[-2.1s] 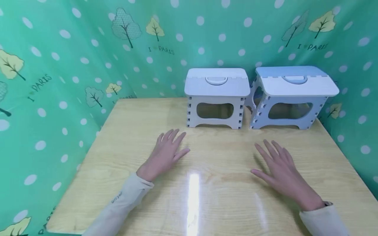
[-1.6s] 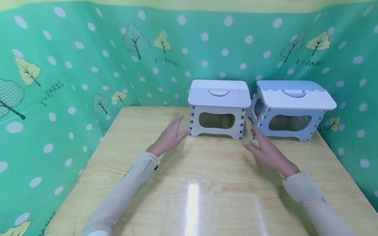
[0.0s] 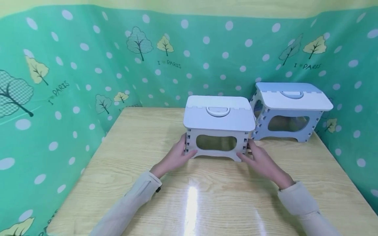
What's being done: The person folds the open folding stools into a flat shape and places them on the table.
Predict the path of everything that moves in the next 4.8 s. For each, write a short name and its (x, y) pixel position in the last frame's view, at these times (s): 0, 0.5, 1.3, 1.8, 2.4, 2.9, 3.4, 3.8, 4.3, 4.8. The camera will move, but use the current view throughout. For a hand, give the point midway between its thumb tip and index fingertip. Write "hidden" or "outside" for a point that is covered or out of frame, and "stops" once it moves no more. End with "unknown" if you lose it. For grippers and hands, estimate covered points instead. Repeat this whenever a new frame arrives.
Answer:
small gray folding stool: (218, 128) (218, 135) (217, 144) stops
left hand: (192, 141) (190, 148) (187, 160) stops
right hand: (238, 144) (238, 153) (238, 164) (236, 165) stops

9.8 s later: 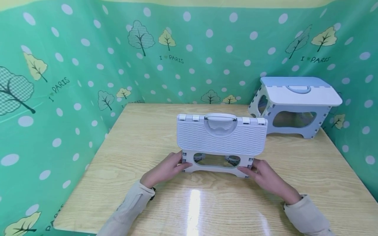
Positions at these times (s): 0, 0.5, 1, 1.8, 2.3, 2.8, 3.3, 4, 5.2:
right hand: (237, 165) (237, 165) (237, 165) (237, 166) (237, 167) (238, 168) (237, 167) (237, 166) (245, 158)

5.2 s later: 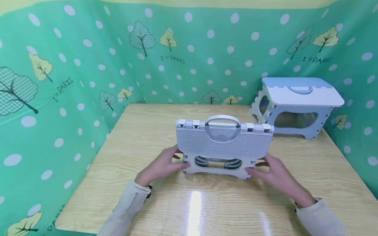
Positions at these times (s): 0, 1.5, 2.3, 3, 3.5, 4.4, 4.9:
small gray folding stool: (222, 147) (222, 146) (221, 143) (219, 145) (219, 157) (212, 171) (196, 168)
left hand: (188, 155) (188, 156) (188, 158) (188, 163) (188, 172) (180, 182) (168, 171)
right hand: (246, 159) (246, 161) (245, 160) (243, 163) (245, 172) (236, 180) (220, 177)

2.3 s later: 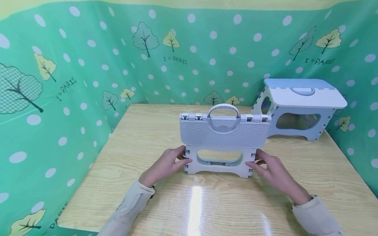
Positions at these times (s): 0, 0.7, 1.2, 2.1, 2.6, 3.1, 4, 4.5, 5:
small gray folding stool: (223, 143) (221, 145) (221, 157) (213, 171) (198, 168) (179, 164) stops
left hand: (190, 158) (189, 163) (190, 172) (182, 182) (170, 171) (193, 157) (250, 130) (263, 127) (270, 121)
right hand: (246, 161) (245, 164) (246, 172) (237, 180) (221, 177) (203, 174) (321, 142) (334, 126) (319, 124)

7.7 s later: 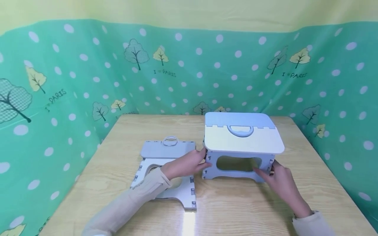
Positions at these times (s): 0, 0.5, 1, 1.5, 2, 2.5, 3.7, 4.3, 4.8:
blue and white folding stool: (241, 147) (241, 153) (240, 157) stops
left hand: (210, 156) (209, 162) (207, 171) (209, 174) stops
right hand: (259, 166) (260, 177) (259, 186) stops

